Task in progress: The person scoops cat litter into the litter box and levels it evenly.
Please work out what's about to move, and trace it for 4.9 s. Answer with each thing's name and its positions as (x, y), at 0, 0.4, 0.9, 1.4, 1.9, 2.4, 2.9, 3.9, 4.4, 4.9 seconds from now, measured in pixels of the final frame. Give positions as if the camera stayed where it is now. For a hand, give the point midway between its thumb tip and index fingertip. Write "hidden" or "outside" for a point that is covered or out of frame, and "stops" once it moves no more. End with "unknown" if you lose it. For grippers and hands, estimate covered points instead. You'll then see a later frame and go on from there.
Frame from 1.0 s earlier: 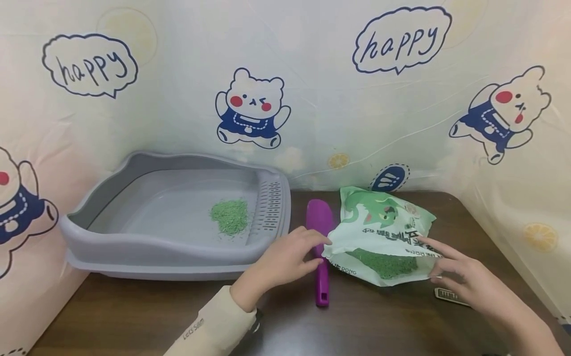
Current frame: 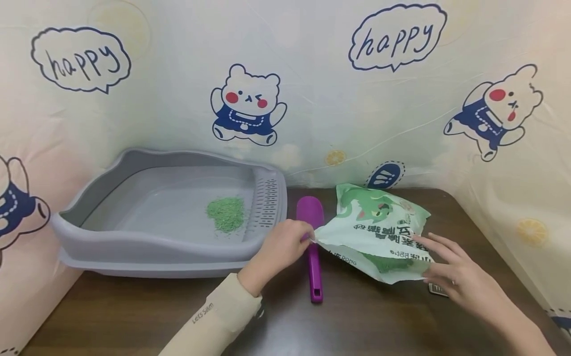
left hand: (305, 239) (299, 233) (313, 247) (308, 252) (310, 251) (322, 253) (325, 255) (319, 247) (318, 246) (333, 245)
right hand: (418, 285) (430, 283) (415, 287) (420, 293) (424, 279) (417, 286) (409, 291) (412, 268) (418, 272) (427, 272)

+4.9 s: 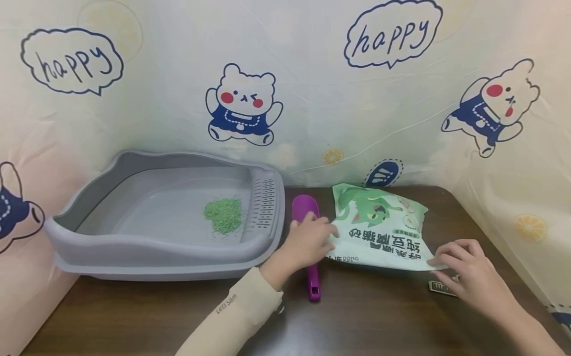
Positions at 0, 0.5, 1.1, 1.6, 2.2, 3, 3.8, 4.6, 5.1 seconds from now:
left hand: (331, 245) (382, 270) (381, 268) (379, 268) (357, 263) (350, 256) (349, 257) (335, 253) (330, 248)
right hand: (426, 271) (428, 270) (425, 270) (415, 268) (416, 265) (413, 264) (419, 263) (426, 264) (429, 264)

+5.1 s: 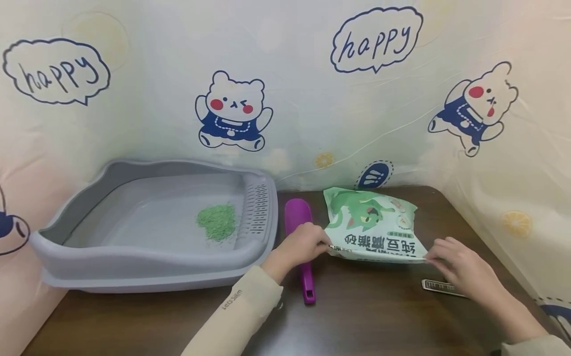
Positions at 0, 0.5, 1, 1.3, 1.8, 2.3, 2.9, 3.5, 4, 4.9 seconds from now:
white and black bag clip: (460, 289) (460, 289) (460, 289) (460, 289) (460, 289) (458, 286) (457, 284) (459, 279) (462, 268) (472, 260)
right hand: (420, 263) (418, 262) (425, 262) (439, 266) (454, 282) (451, 283) (455, 282) (457, 281) (461, 271) (462, 265)

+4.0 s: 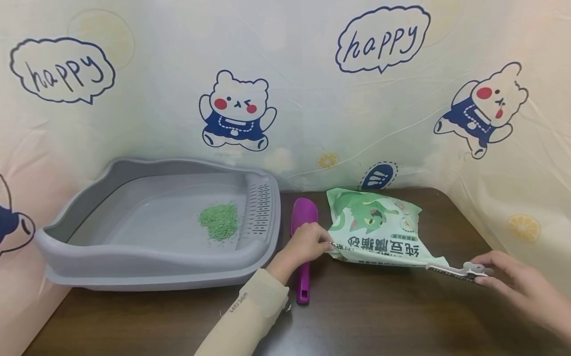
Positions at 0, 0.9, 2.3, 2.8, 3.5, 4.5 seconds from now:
white and black bag clip: (467, 274) (478, 267) (441, 263) (428, 260) (412, 258) (386, 255)
right hand: (466, 276) (468, 271) (433, 267) (423, 263) (407, 260) (375, 256)

